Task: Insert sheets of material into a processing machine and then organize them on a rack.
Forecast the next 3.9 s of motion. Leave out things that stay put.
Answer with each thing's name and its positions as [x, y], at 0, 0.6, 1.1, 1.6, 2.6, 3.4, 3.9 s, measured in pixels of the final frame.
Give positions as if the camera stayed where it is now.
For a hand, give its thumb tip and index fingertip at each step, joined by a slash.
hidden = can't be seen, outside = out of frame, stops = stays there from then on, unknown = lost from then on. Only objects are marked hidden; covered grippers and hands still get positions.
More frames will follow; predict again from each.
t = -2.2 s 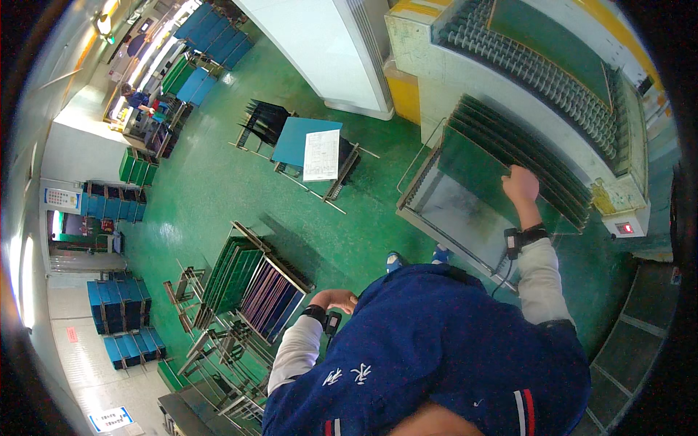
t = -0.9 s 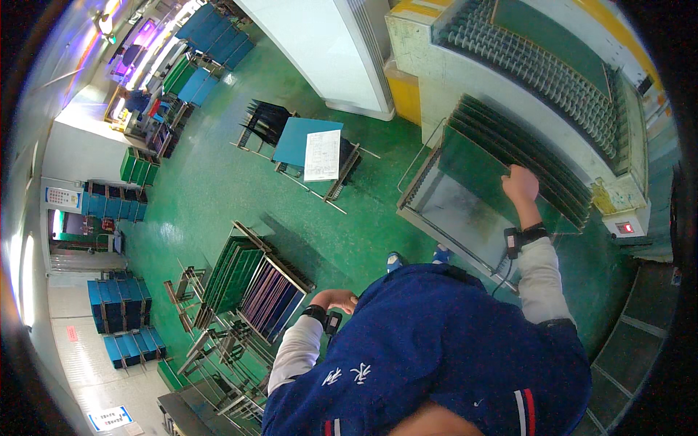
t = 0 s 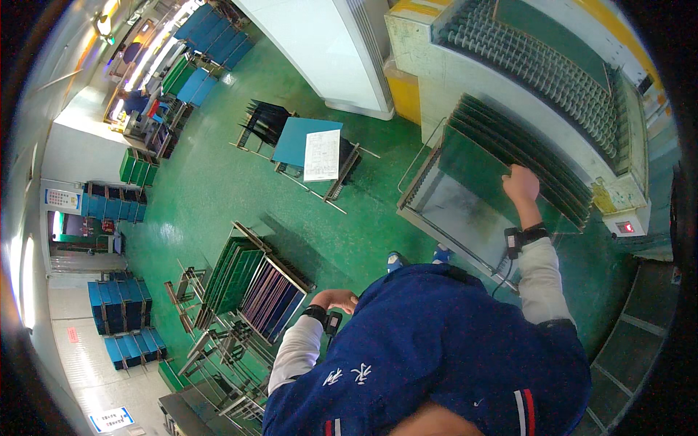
green circuit board panel: [487, 180] [487, 180] [493, 169] [544, 97] [548, 81] [551, 75] [543, 69]
left hand: [361, 313]/[363, 307] [361, 312]/[363, 309] [359, 313]/[363, 309] [361, 303]/[366, 300] [373, 300]/[374, 297] [373, 294]/[371, 291] [356, 282]/[358, 282]
right hand: [506, 179]/[513, 172] [507, 178]/[514, 174] [524, 170]/[531, 158] [611, 147]/[606, 142] [555, 125]/[550, 128] [554, 116]/[545, 121] [500, 116]/[502, 114]

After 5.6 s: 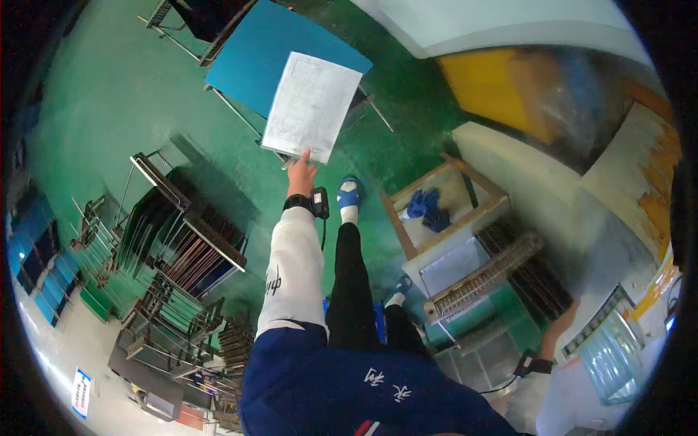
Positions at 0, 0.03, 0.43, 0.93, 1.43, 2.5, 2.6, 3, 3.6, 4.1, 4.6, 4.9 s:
white paper document: [311, 106] [309, 105] [315, 101] [313, 88] [314, 81] [321, 95] [286, 96] [301, 89] [237, 84] [166, 128] [430, 422] [505, 395]
blue panel: [273, 60] [273, 60] [273, 60] [273, 60] [273, 60] [273, 60] [273, 60] [261, 64] [293, 56] [292, 98] [551, 294] [539, 392]
left hand: [308, 151]/[300, 157] [308, 151]/[301, 156] [304, 145]/[305, 146] [303, 130]/[299, 133] [286, 118]/[284, 120] [318, 141]/[319, 142] [297, 152]/[292, 147] [308, 136]/[310, 132] [232, 140]/[231, 145] [164, 224]/[164, 230] outside outside
right hand: [576, 304]/[572, 294] [577, 303]/[572, 293] [574, 302]/[571, 293] [577, 302]/[569, 295] [578, 305]/[570, 298] [582, 312]/[572, 305] [571, 294]/[561, 287] [579, 303]/[572, 295] [571, 297]/[572, 291] [570, 284]/[567, 279] [571, 301]/[573, 291] [573, 368]/[569, 348]

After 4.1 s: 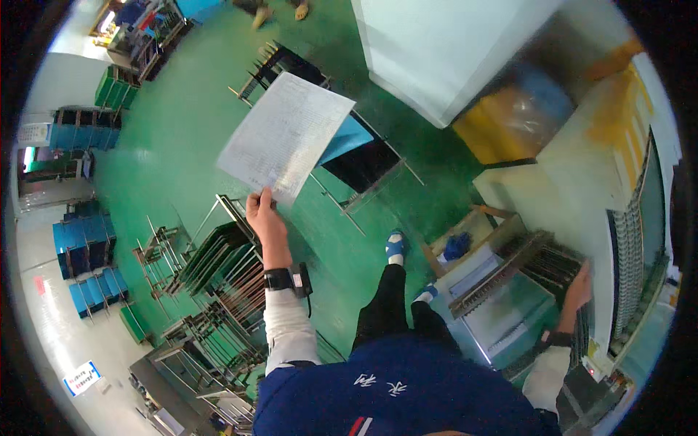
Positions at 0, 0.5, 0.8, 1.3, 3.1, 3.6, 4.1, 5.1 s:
white paper document: [286, 136] [388, 212] [511, 331] [541, 341] [521, 355] [516, 343] [521, 356] [534, 365]
blue panel: [342, 135] [511, 241] [550, 356] [611, 350] [635, 285] [635, 293] [635, 274] [644, 256]
left hand: [267, 190]/[265, 194] [286, 296]/[283, 277] [405, 344]/[412, 331] [495, 335]/[498, 336] [491, 369]/[498, 360] [491, 357]/[496, 353] [497, 374]/[503, 367] [502, 390]/[508, 386]
right hand: [586, 264]/[585, 266] [581, 266]/[583, 261] [599, 317]/[583, 293] [594, 363]/[596, 348] [609, 311]/[606, 307] [621, 309]/[627, 304] [619, 283]/[630, 276] [562, 366]/[559, 338]

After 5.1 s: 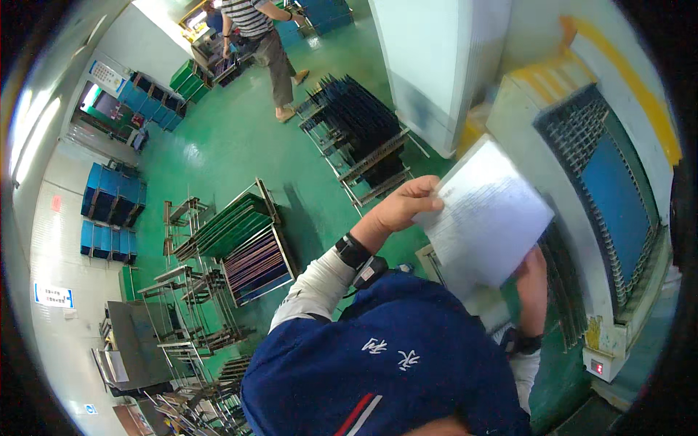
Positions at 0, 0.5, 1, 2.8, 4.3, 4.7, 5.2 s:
white paper document: [483, 216] [448, 206] [469, 257] outside hidden hidden hidden
left hand: [442, 204]/[446, 199] [389, 188]/[391, 185] [429, 221]/[429, 219] [431, 286]/[430, 285] [361, 249]/[355, 249] [382, 234]/[383, 233] [376, 252]/[376, 252]
right hand: [533, 251]/[523, 234] [498, 248]/[497, 232] [500, 305]/[503, 301] outside [529, 302]/[546, 286] [537, 294]/[545, 289] [531, 284]/[541, 280]

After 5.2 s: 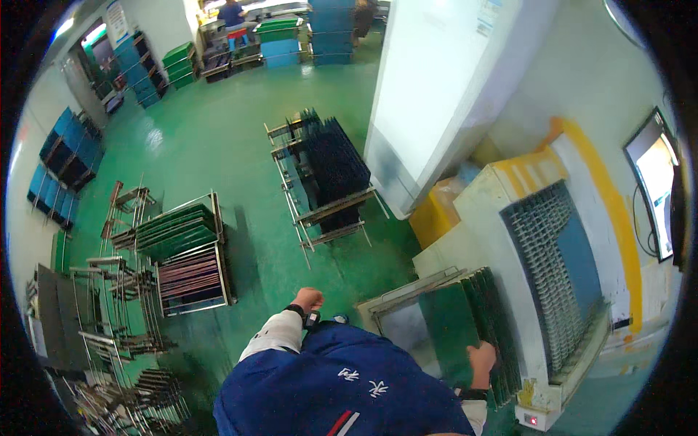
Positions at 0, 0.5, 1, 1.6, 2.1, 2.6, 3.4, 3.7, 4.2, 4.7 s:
left hand: [321, 298]/[321, 298] [316, 301]/[317, 302] [319, 318]/[322, 321] [312, 309]/[316, 311] [307, 297]/[308, 301] stops

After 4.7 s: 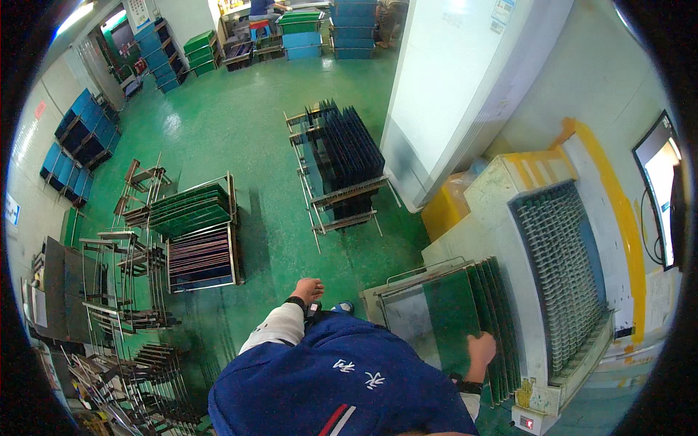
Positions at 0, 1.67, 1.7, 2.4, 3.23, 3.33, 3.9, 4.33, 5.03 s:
green circuit board panel: [453, 318] [453, 318] [453, 318] [501, 324] [563, 286] [566, 283] [573, 271] [574, 266] [579, 273]
left hand: [316, 280]/[318, 283] [317, 280]/[319, 283] [317, 281]/[318, 283] [316, 279]/[318, 280] [303, 280]/[304, 281] [298, 284]/[297, 286] [298, 285]/[295, 288] [294, 289]/[292, 293] [294, 298]/[293, 301]
right hand: [471, 339]/[480, 338] [473, 335]/[483, 336] [473, 335]/[483, 336] [528, 362]/[535, 362] [559, 326]/[558, 325] [562, 318]/[560, 317] [557, 294]/[554, 292] [553, 285]/[560, 279] [561, 286]/[567, 280]

